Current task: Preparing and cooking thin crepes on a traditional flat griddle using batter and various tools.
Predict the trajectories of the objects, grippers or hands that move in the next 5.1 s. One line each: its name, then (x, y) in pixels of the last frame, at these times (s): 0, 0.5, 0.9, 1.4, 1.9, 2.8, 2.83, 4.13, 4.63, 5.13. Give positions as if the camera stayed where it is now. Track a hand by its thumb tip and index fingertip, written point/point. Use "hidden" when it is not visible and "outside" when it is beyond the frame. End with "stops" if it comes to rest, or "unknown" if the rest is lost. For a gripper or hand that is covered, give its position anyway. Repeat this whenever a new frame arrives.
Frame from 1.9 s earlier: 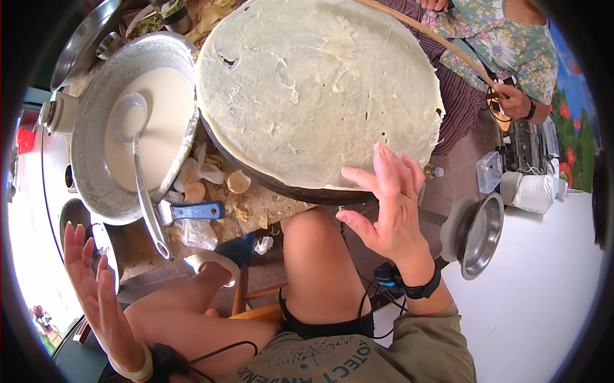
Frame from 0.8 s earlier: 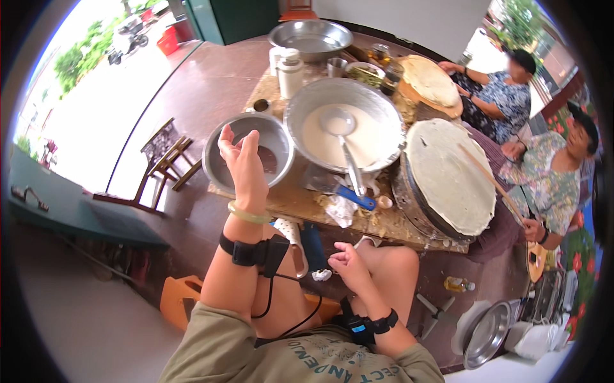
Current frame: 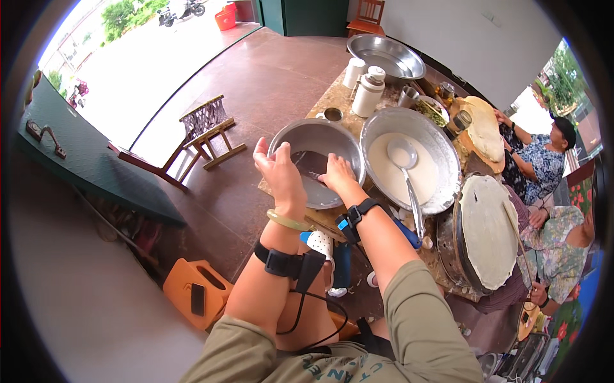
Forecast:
dark brown curved batter scraper: (311, 164) (337, 156) (337, 149) (342, 168) (373, 169) (337, 154) (328, 156) (357, 190) (362, 186) (367, 190)
left hand: (284, 142)/(264, 140) (325, 166)/(326, 171) (334, 162)/(335, 167) (314, 152)/(315, 150) (320, 169)/(315, 162) (314, 155)/(320, 154) (312, 156)/(318, 156) (289, 121)/(277, 112) (295, 139)/(282, 114) (293, 132)/(275, 111)
right hand: (320, 178)/(332, 157) (339, 153)/(344, 152) (345, 149)/(345, 147) (350, 170)/(349, 166) (379, 170)/(381, 169) (339, 156)/(347, 154) (336, 157)/(343, 156) (355, 195)/(364, 194) (356, 192)/(369, 188) (355, 193)/(364, 188)

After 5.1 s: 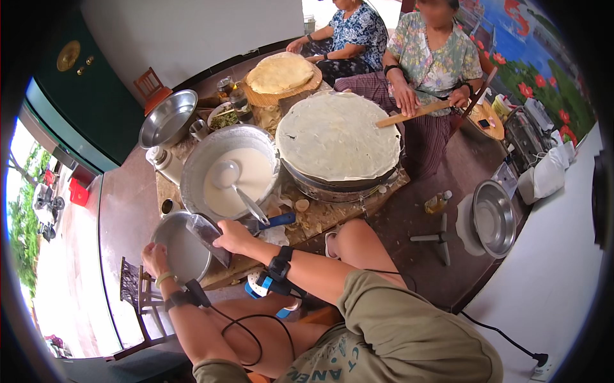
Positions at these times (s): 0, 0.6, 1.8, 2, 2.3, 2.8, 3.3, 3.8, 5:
dark brown curved batter scraper: (209, 237) (217, 206) (327, 161) (331, 171) (343, 185) (310, 109) (295, 108) (283, 143) (286, 126)
left hand: (159, 246)/(140, 245) (146, 238)/(121, 243) unknown
right hand: (210, 246)/(215, 233) (241, 217)/(241, 205) (354, 159)/(341, 153) (361, 170)/(347, 163) (367, 178)/(357, 171) (328, 117)/(327, 105) (312, 107)/(304, 104) (306, 138)/(295, 135) (304, 125)/(298, 121)

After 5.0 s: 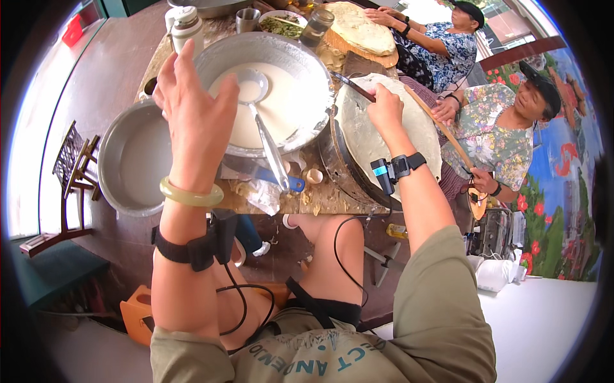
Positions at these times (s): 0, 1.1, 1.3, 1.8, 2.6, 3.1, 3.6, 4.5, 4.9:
dark brown curved batter scraper: (355, 88) (394, 79) (382, 78) (366, 112) (413, 153) (391, 140) (379, 168) (398, 163) (409, 106)
left hand: (228, 81)/(192, 43) (240, 77)/(201, 43) (236, 81)/(203, 41) (237, 87)/(202, 47) unknown
right hand: (373, 102)/(370, 94) (406, 94)/(404, 85) (398, 89)/(396, 80) (395, 123)/(389, 114) (422, 173)/(428, 158) (410, 155)/(406, 148) (401, 184)/(397, 175) (418, 188)/(418, 175) (417, 117)/(411, 107)

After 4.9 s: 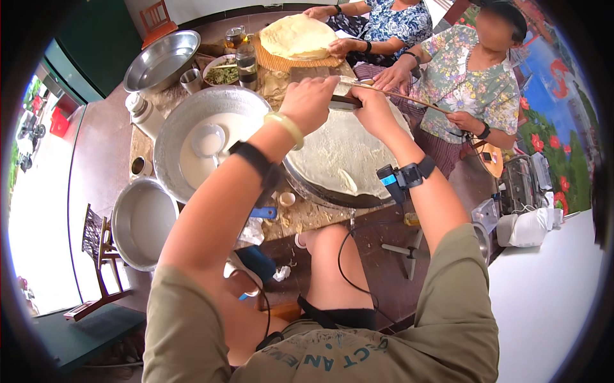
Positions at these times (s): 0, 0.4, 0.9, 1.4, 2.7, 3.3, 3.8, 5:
dark brown curved batter scraper: (342, 100) (344, 99) (328, 133) (335, 186) (367, 193) (334, 210) (331, 211) (309, 212)
metal putty knife with blue handle: (261, 212) (261, 212) (261, 212) (261, 212) (261, 212) (261, 212) (261, 212) (239, 260)
left hand: (324, 100)/(334, 74) (324, 95)/(330, 96) (310, 128)/(318, 129) (316, 177)/(322, 177) (330, 225)/(319, 204) (321, 243)/(302, 220) (315, 252)/(313, 241) (254, 281)/(252, 278)
right hand: (359, 105)/(348, 98) (358, 106)/(349, 99) (347, 136)/(337, 132) (355, 186)/(344, 178) (361, 222)/(360, 206) (328, 238)/(328, 229) (330, 233)/(329, 222) (315, 224)/(310, 219)

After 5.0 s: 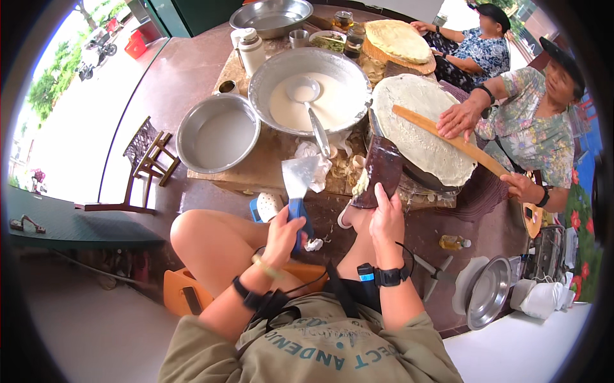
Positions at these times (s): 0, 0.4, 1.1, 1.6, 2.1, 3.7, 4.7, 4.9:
dark brown curved batter scraper: (380, 172) (400, 157) (384, 158) (384, 180) (388, 188) (344, 175) (403, 197) (421, 194)
metal putty knife with blue handle: (297, 194) (328, 238) (323, 222) (296, 200) (294, 177) (286, 197) (312, 159) (330, 157)
left hand: (304, 218)/(303, 216) (317, 258)/(322, 239) (316, 241)/(323, 227) (304, 214)/(307, 210) (301, 199)/(289, 182) (280, 225)/(281, 201) (328, 174)/(329, 173) (367, 187)/(366, 166)
right hand: (382, 184)/(378, 180) (400, 172)/(400, 163) (384, 185)/(378, 176) (388, 192)/(385, 185) (393, 201)/(387, 196) (351, 174)/(352, 169) (408, 216)/(415, 204) (431, 211)/(433, 198)

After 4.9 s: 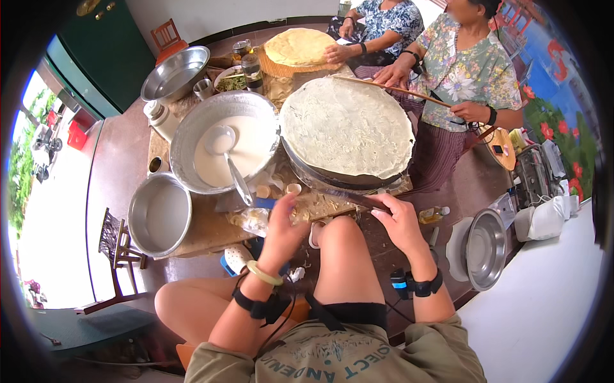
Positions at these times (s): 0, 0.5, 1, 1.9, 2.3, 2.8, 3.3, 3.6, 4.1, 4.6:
dark brown curved batter scraper: (357, 200) (333, 120) (328, 162) (362, 122) (359, 148) (347, 172) (370, 174) (382, 177) (386, 122) (381, 129)
left hand: (301, 216)/(293, 196) (313, 122)/(320, 121) (313, 168)/(319, 161) (345, 116)/(348, 118) (336, 140)/(345, 141) (327, 166)/(333, 165) (344, 172)/(353, 170) (360, 172)/(367, 172) (372, 119)/(372, 122) (363, 121)/(370, 124)
right hand: (375, 212)/(371, 198) (352, 121)/(340, 117) (348, 167)/(341, 161) (377, 126)/(371, 123) (373, 153)/(367, 149) (364, 176)/(360, 174) (393, 182)/(386, 171) (402, 187)/(398, 175) (405, 129)/(398, 123) (401, 137)/(396, 134)

